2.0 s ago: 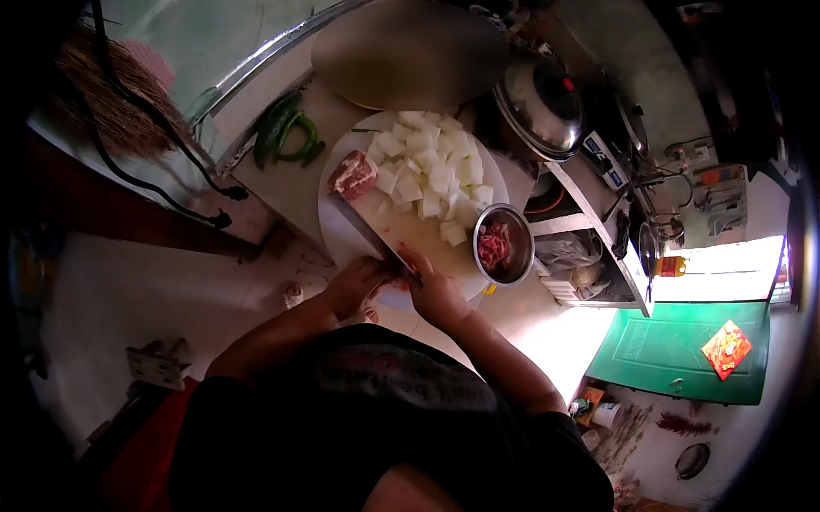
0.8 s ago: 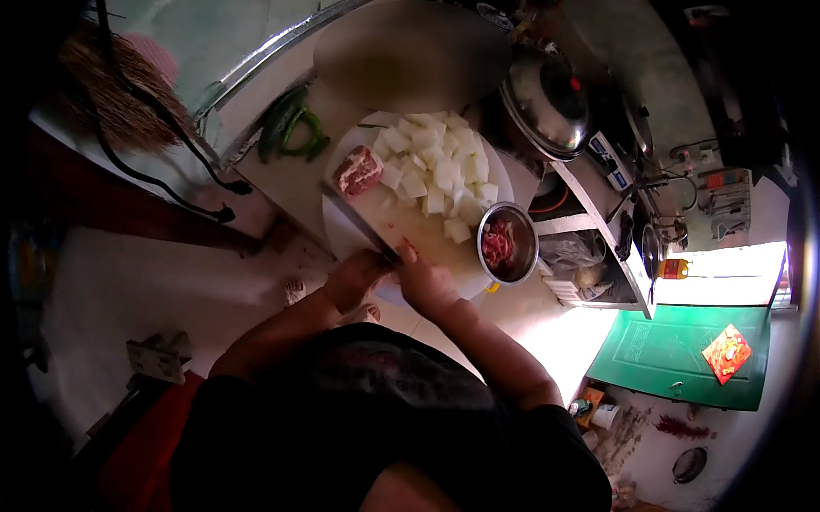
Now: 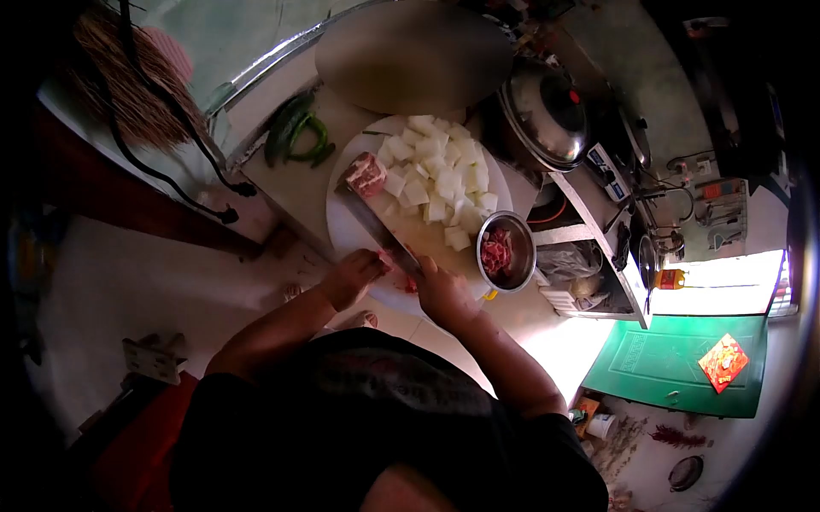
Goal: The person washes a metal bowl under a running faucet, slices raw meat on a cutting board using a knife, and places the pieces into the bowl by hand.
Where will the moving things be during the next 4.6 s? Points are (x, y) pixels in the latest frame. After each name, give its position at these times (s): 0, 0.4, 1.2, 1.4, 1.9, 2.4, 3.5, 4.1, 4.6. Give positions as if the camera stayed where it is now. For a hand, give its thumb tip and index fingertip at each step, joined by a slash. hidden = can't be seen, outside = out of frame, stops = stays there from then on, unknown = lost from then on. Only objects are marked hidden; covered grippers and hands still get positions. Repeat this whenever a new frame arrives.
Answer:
cleaver with black handle: (389, 241) (360, 230) (374, 228) (382, 244) (381, 229) (375, 249) (426, 230) (466, 230) (512, 268)
bunch of raw meat slices: (396, 271) (398, 270) (402, 266) (403, 266) (404, 262) (404, 259) (396, 273) (409, 264) (422, 282)
left hand: (378, 277)/(386, 269) (374, 276)/(387, 265) (370, 278)/(386, 266) (371, 280)/(385, 268) (368, 281)/(381, 270) (367, 280)/(379, 270) (388, 217)/(406, 223) (389, 219)/(395, 226) (430, 290)/(427, 249)
right hand: (418, 279)/(420, 259) (393, 272)/(395, 251) (403, 268)/(404, 253) (411, 282)/(417, 264) (403, 271)/(408, 254) (404, 284)/(406, 267) (428, 255)/(425, 243) (465, 254)/(466, 241) (505, 294)/(506, 289)

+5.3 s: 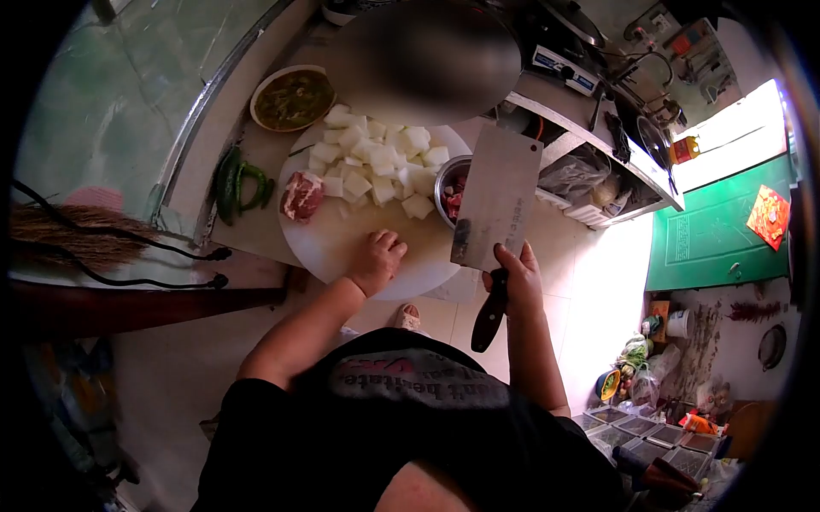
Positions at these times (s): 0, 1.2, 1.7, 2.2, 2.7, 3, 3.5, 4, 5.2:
cleaver with black handle: (496, 218) (541, 225) (503, 214) (539, 216) (508, 208) (468, 182) (415, 183) (416, 183) (382, 228)
large chunk of raw meat: (302, 197) (302, 197) (302, 197) (302, 197) (311, 194) (330, 215) (370, 253) (359, 266) (357, 256)
left hand: (400, 259)/(402, 250) (377, 213)/(373, 209) (391, 274)/(386, 267) (446, 218)/(451, 200) (315, 196)/(308, 194) (343, 223)/(327, 206) (382, 262)/(375, 231) (368, 264)/(361, 246) (363, 266)/(354, 245)
right hand: (500, 246)/(500, 239) (543, 255)/(543, 245) (508, 245)/(507, 235) (541, 249)/(541, 238) (517, 246)/(519, 232) (482, 223)/(489, 198) (433, 211)/(439, 189) (437, 211)/(446, 183) (412, 252)/(419, 246)

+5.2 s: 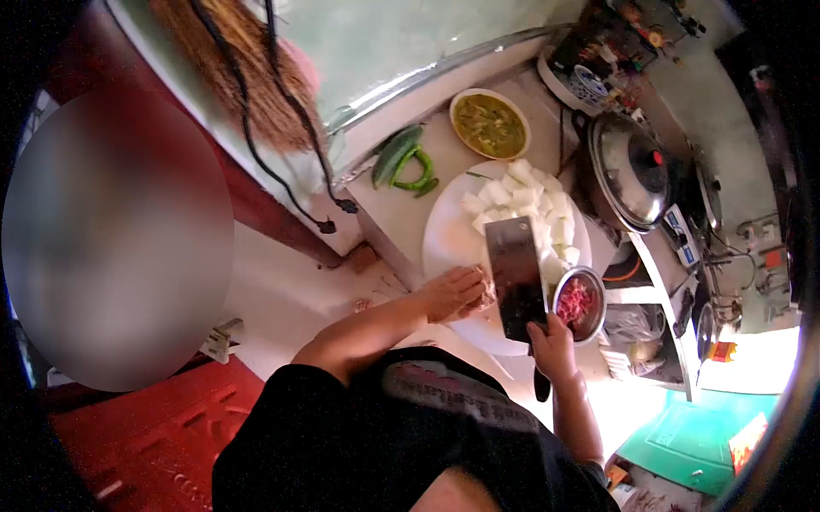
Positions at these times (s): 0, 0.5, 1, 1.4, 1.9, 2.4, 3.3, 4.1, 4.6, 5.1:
cleaver with black handle: (519, 292) (521, 301) (501, 278) (500, 267) (492, 265) (476, 259) (470, 245) (545, 275) (547, 227) (557, 295)
large chunk of raw meat: (480, 298) hidden hidden hidden hidden (469, 297) (471, 270) (495, 267) (486, 265) (486, 265)
left hand: (476, 308)/(486, 288) (492, 313)/(505, 300) (492, 308)/(485, 299) (490, 314)/(488, 298) (491, 306)/(496, 299) (473, 298)/(481, 283) (471, 294)/(480, 275) (487, 282)/(497, 254) (391, 279)/(400, 260) (439, 293)/(465, 275)
right hand: (531, 326)/(536, 324) (533, 340)/(538, 320) (508, 320)/(527, 310) (509, 307)/(528, 289) (499, 298)/(504, 290) (496, 304)/(503, 299) (487, 290)/(494, 281) (547, 313)/(553, 303) (550, 281)/(556, 266) (554, 327)/(554, 323)

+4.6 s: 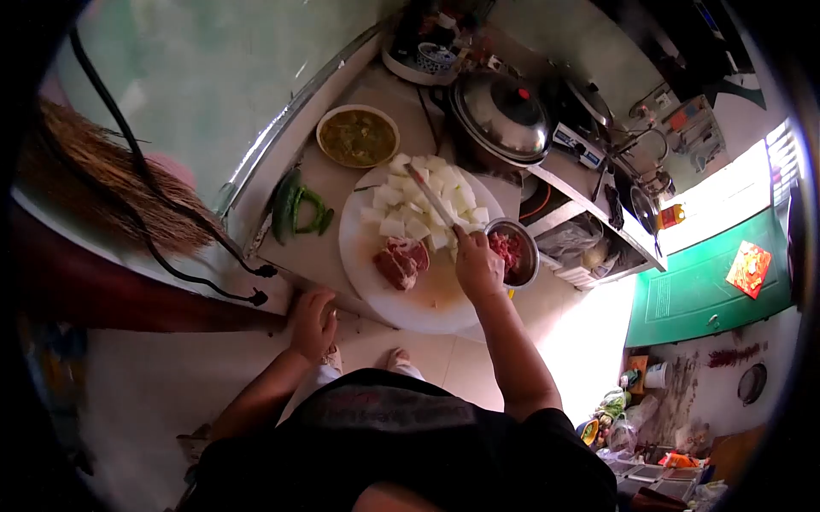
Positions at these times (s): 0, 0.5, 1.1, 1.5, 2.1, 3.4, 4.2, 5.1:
cleaver with black handle: (438, 205) (476, 256) (448, 293) (448, 282) (463, 279) (428, 273) (406, 270) (417, 266)
large chunk of raw meat: (404, 261) (404, 261) (399, 256) (410, 230) stops
small slab of raw meat: hidden hidden (393, 275) (379, 268) (427, 282) (424, 290) hidden hidden
left hand: (331, 314)/(330, 295) (375, 306)/(387, 280) (390, 284)/(392, 266) (379, 262)/(377, 251) (423, 302)/(428, 284) (409, 302)/(416, 286) (422, 306)/(431, 295) (429, 310)/(438, 301)
right hand: (464, 248)/(463, 233) (488, 283)/(487, 279) (475, 315)/(473, 302) (472, 304)/(475, 293) (495, 296)/(493, 290) (462, 286)/(460, 276) (441, 296)/(430, 272) (446, 286)/(446, 278)

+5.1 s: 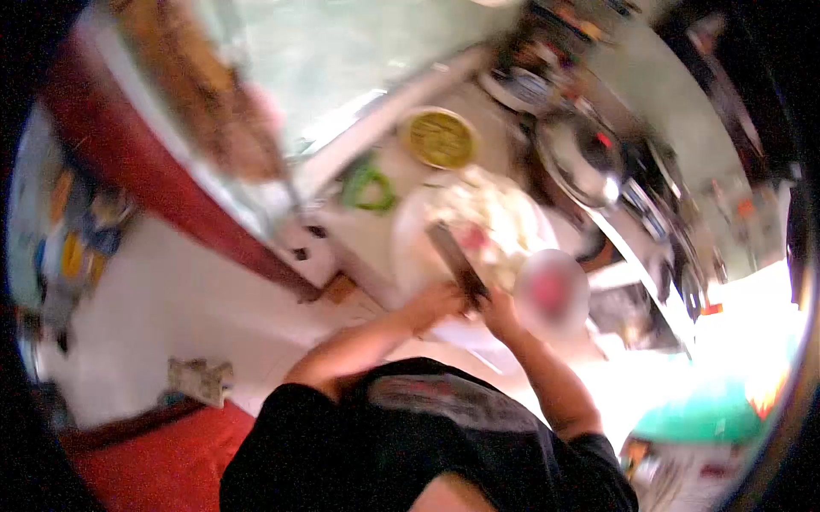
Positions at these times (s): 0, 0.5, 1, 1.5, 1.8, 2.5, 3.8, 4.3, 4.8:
cleaver with black handle: (461, 271) (487, 274) (487, 288) (458, 299) (438, 276) (431, 264) (432, 256) (429, 263) (463, 263)
narrow strip of raw meat: hidden (474, 288) (477, 280) (479, 272) stops
left hand: (458, 316)/(469, 310) (439, 296)/(438, 284) (437, 301)/(442, 281) (437, 304)/(451, 290) (439, 303)/(449, 290) (441, 301)/(449, 289) (435, 301)/(443, 288) (437, 299)/(444, 288) (451, 294)/(455, 282)
right hand: (482, 300)/(485, 293) (502, 306)/(509, 299) (502, 322)/(508, 318) (488, 337)/(488, 323) (466, 310)/(468, 305) (459, 301)/(465, 295) (452, 293)/(460, 285) (454, 302)/(459, 291) (478, 294)/(489, 272)

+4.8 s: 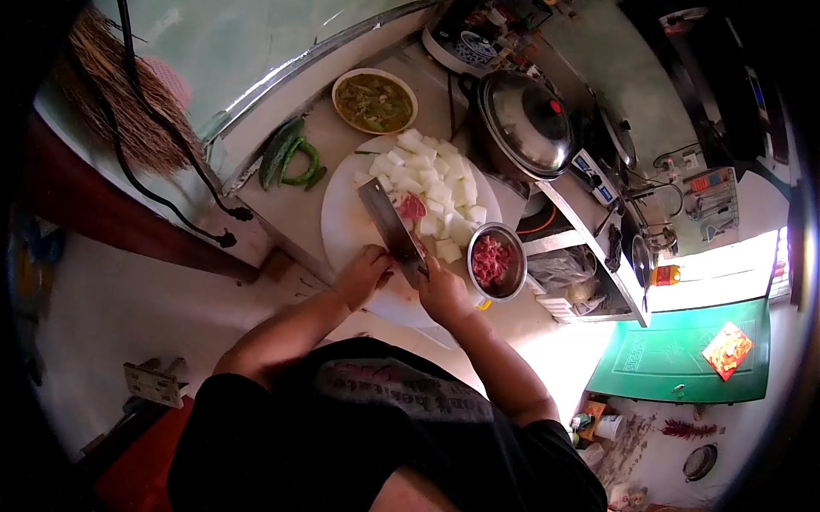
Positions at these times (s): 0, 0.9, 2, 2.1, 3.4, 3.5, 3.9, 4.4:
cleaver with black handle: (398, 242) (386, 239) (364, 232) (366, 231) (364, 234) (365, 234) (373, 245) (377, 234)
right hand: (417, 275)/(428, 250) (413, 275)/(417, 262) (390, 268)/(396, 255) (394, 267)/(398, 255) (384, 269)/(391, 254) (385, 267)/(395, 255) (398, 280)/(406, 269) (398, 270)/(406, 259)

